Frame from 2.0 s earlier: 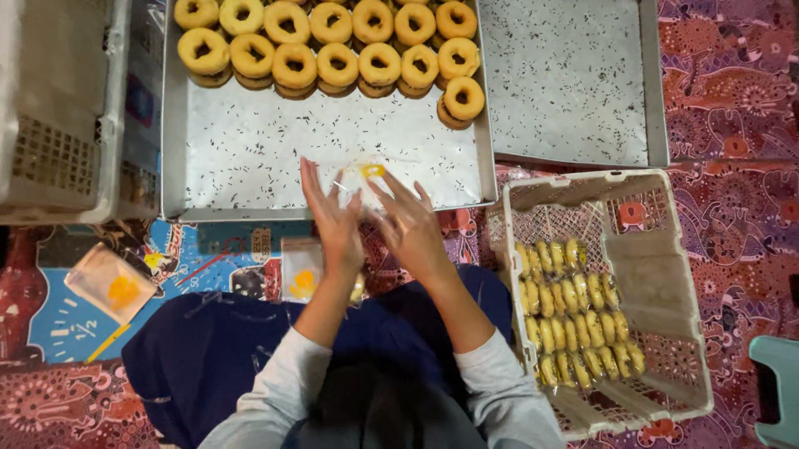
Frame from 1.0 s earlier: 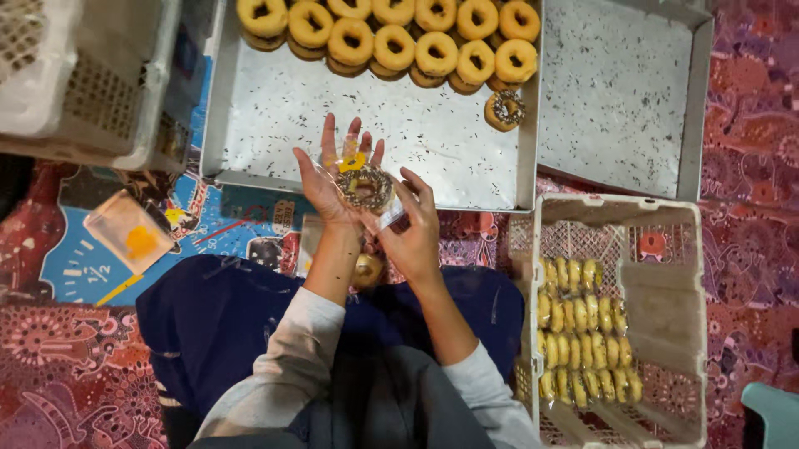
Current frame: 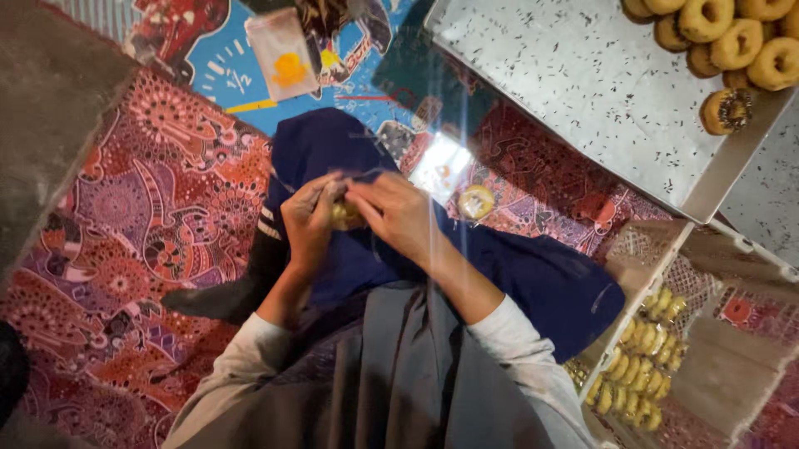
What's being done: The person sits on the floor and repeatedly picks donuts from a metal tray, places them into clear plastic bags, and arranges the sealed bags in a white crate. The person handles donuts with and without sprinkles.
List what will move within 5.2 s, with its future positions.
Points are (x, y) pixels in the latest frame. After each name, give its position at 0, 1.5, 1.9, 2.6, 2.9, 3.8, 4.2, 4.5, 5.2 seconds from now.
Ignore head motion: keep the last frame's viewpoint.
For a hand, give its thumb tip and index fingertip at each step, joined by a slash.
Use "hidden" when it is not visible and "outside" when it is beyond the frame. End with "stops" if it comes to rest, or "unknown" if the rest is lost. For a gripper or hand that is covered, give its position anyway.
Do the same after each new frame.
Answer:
ring donut with chocolate sprinkles: (346, 210) (436, 173) (477, 194) (486, 200) stops
ring donut with chocolate sprinkles: (727, 111) (727, 111) (727, 111) (727, 111) (727, 111) (715, 97) (509, 147) (475, 110) (360, 208)
clear plastic bag with yellow logo: (346, 206) (434, 175) (476, 195) (486, 200) stops
clear plastic bag with yellow logo: hidden hidden (446, 166) (459, 147) (456, 144) (426, 111) (428, 95) (463, 99) (359, 205)
left hand: (333, 182)/(341, 174) (416, 179)/(413, 176) (444, 151)/(447, 147) (449, 125)/(452, 113) (439, 124)/(440, 118) (389, 80)/(412, 89) (385, 76)/(416, 70) (432, 81)/(475, 76) (341, 186)/(350, 184)
right hand: (355, 196)/(352, 183) (449, 170)/(451, 167) (493, 176)/(514, 170) (473, 157)/(478, 164) (497, 168)/(512, 153) (682, 107)/(762, 92) (499, 164)/(514, 124) (455, 136)/(492, 91) (370, 191)/(372, 188)

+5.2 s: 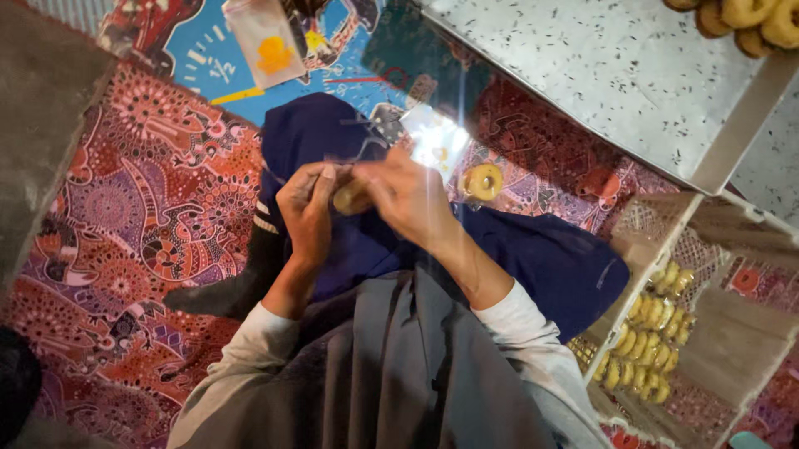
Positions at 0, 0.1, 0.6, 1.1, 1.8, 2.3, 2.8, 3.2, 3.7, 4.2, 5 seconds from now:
ring donut with chocolate sprinkles: (483, 182) (483, 182) (483, 182) (483, 182) (483, 181) (482, 181) (619, 218) (695, 270) (702, 275) (709, 281) (709, 281)
ring donut with chocolate sprinkles: (351, 195) (338, 196) (343, 190) (358, 205) (472, 171) (483, 177) (621, 210) (705, 274) (713, 280) (723, 286) (723, 286)
donut in a clear wrapper: hidden hidden hidden hidden hidden (477, 190) (609, 235) (681, 267) (688, 271) (696, 275) (696, 275)
clear plastic bag with yellow logo: (483, 182) (483, 182) (483, 182) (483, 182) (484, 181) (484, 180) (625, 218) (699, 269) hidden hidden hidden
clear plastic bag with yellow logo: (351, 191) (341, 191) (345, 185) (358, 201) (471, 172) (481, 178) (621, 210) (708, 273) hidden hidden hidden
clear plastic bag with yellow logo: hidden hidden hidden hidden hidden hidden hidden (429, 117) (470, 125) (540, 141) outside
left hand: (331, 172)/(341, 169) (330, 171)/(338, 166) (327, 172)/(330, 156) (323, 170)/(340, 174) (449, 167)/(442, 166) (484, 165)/(479, 155) (445, 89)/(424, 77) (440, 68)/(434, 67) (485, 132)/(485, 130) (519, 120)/(521, 111) outside
right hand: (361, 176)/(363, 173) (350, 184)/(353, 181) (396, 158)/(393, 141) (377, 166)/(364, 166) (488, 160)/(479, 161) (499, 174)/(492, 176) (649, 230)/(632, 212) (683, 261)/(728, 270) (727, 237)/(721, 233) (584, 157)/(609, 127) outside/(671, 0)

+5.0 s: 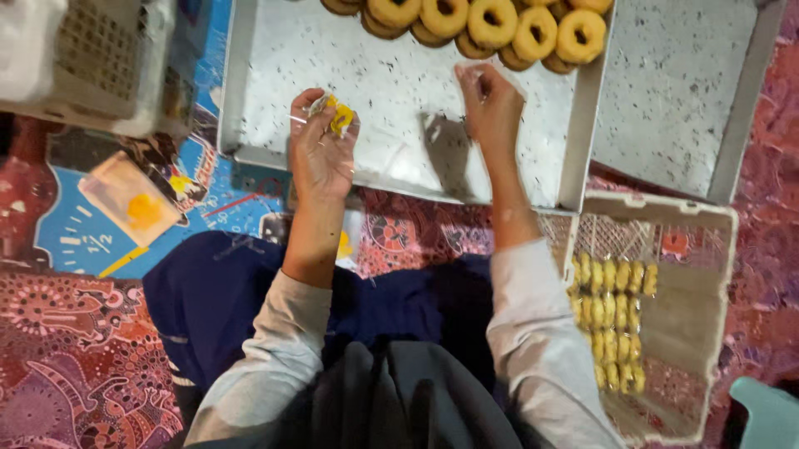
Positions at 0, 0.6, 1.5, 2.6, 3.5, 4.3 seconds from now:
ring donut with chocolate sprinkles: (492, 21) (377, 175) (359, 227) (306, 223) (245, 348) (269, 327)
clear plastic bag with yellow logo: (335, 121) (321, 132) (290, 198) (302, 218) (247, 345) (268, 320)
left hand: (327, 111)/(317, 95) (273, 124)/(303, 102) (247, 150)/(259, 146) (353, 255)/(353, 248) (236, 322)/(240, 310) (238, 314)/(247, 311)
right hand: (462, 75)/(469, 82) (374, 200)/(393, 151) (361, 240)/(374, 203) (336, 238)/(338, 207) (240, 331)/(221, 318) (279, 291)/(273, 294)

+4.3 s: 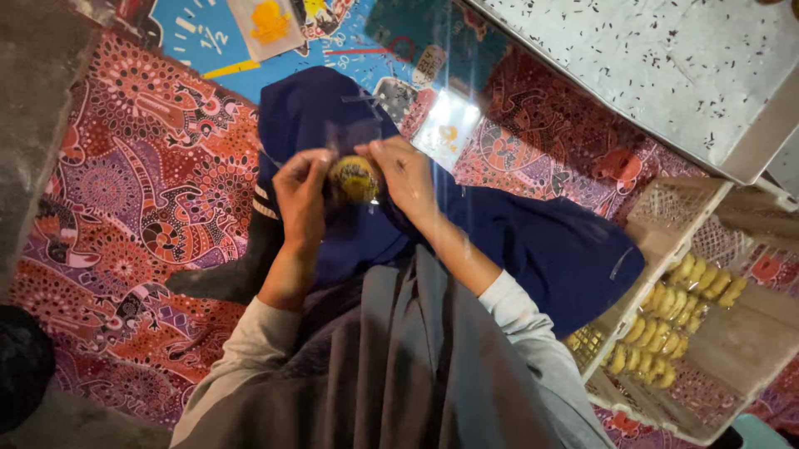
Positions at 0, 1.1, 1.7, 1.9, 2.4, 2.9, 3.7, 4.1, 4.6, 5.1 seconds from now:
ring donut with chocolate sprinkles: (355, 180) (483, 162) stops
ring donut with chocolate sprinkles: hidden hidden hidden hidden outside (432, 73) (350, 183) (326, 183) (340, 159) (329, 130)
clear plastic bag with yellow logo: (355, 172) (483, 162) stops
clear plastic bag with yellow logo: hidden (464, 98) (503, 65) (452, 54) (395, 15) (432, 51) (349, 174) (325, 181) (340, 154) (329, 130)
left hand: (323, 156)/(331, 157) (464, 113)/(463, 94) (473, 109)/(459, 61) (428, 29)/(415, 20) outside/(364, 3) (365, 17)/outside (326, 149)/(340, 146) (329, 157)/(331, 140) (327, 153)/(311, 134) (306, 153)/(309, 161)
right hand: (376, 145)/(364, 148) (471, 103)/(468, 98) (481, 110)/(488, 75) (489, 75)/(482, 67) outside (428, 104)/(462, 48) (383, 151)/(376, 137) (341, 160)/(323, 138) (359, 170)/(354, 139) (377, 137)/(373, 140)

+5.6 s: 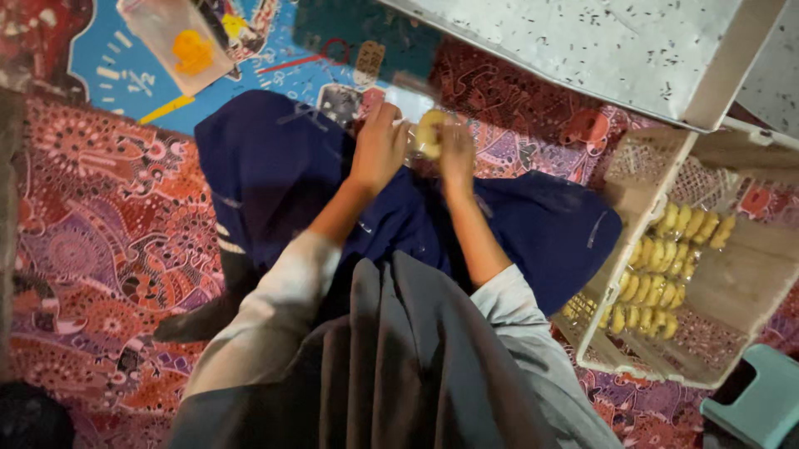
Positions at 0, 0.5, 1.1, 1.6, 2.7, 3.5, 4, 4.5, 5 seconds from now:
ring donut with chocolate sprinkles: (432, 132) (454, 167) stops
ring donut with chocolate sprinkles: hidden hidden hidden outside (349, 109) (370, 80) (336, 119) (304, 110) (288, 197)
clear plastic bag with yellow logo: (432, 132) (454, 167) stops
clear plastic bag with yellow logo: hidden (410, 105) (406, 71) (323, 51) (319, 74) (344, 69) (327, 122) (304, 110) (281, 194)
left hand: (402, 128)/(396, 120) (408, 120)/(412, 109) (405, 123)/(388, 94) (265, 23)/(274, 24) (262, 51)/(269, 4) (396, 142)/(390, 135) (278, 134)/(278, 118) (353, 171)/(286, 130) (252, 186)/(270, 182)
right hand: (448, 128)/(440, 126) (428, 102)/(436, 90) (404, 108)/(411, 69) outside (359, 140)/(373, 95) (380, 121)/(394, 73) (357, 141)/(355, 108) (337, 130)/(335, 96) (303, 187)/(293, 176)

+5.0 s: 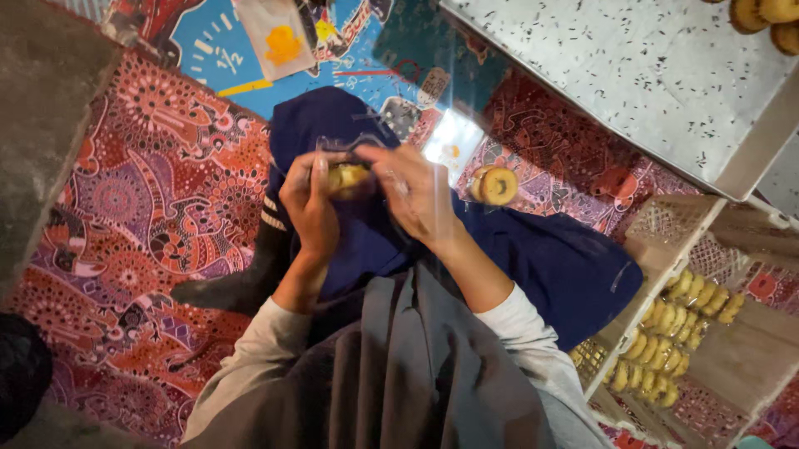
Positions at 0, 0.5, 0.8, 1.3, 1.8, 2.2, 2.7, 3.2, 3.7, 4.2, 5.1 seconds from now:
ring donut with chocolate sprinkles: hidden hidden hidden hidden hidden hidden (501, 186) (652, 220) hidden hidden hidden
ring donut with chocolate sprinkles: (498, 186) (498, 186) (498, 186) (498, 186) (498, 186) (507, 183) (515, 181) (671, 214) hidden hidden hidden
ring donut with chocolate sprinkles: (347, 180) (351, 188) (348, 185) (352, 184) (352, 179) (472, 171) (506, 175) (658, 205) hidden hidden hidden
clear plastic bag with yellow logo: hidden hidden hidden hidden hidden hidden (501, 186) (652, 220) hidden hidden hidden
clear plastic bag with yellow logo: (498, 186) (498, 186) (498, 186) (498, 186) (498, 186) (507, 183) (515, 181) (671, 214) hidden hidden hidden
clear plastic bag with yellow logo: (347, 172) (351, 186) (350, 174) (353, 175) (351, 176) (472, 171) (506, 175) (658, 205) hidden hidden hidden
clear plastic bag with yellow logo: hidden hidden hidden hidden hidden hidden hidden (483, 142) (467, 140) (548, 151) (590, 100)
left hand: (321, 161)/(337, 162) (336, 161)/(342, 153) (316, 158)/(322, 144) (315, 156)/(338, 153) (325, 174)/(326, 189) (443, 175)/(438, 173) (498, 167)/(491, 165) (553, 195)/(555, 170) (451, 127)/(459, 122) (529, 171)/(544, 166) (574, 64)/(558, 55)
right hand: (371, 168)/(364, 156) (352, 170)/(336, 146) (414, 129)/(408, 114) (377, 164)/(359, 156) (376, 169)/(384, 180) (486, 161)/(481, 161) (511, 173)/(519, 171) (674, 225)/(663, 203) (672, 220)/(681, 220) (531, 159)/(531, 151) (594, 113)/(589, 108)

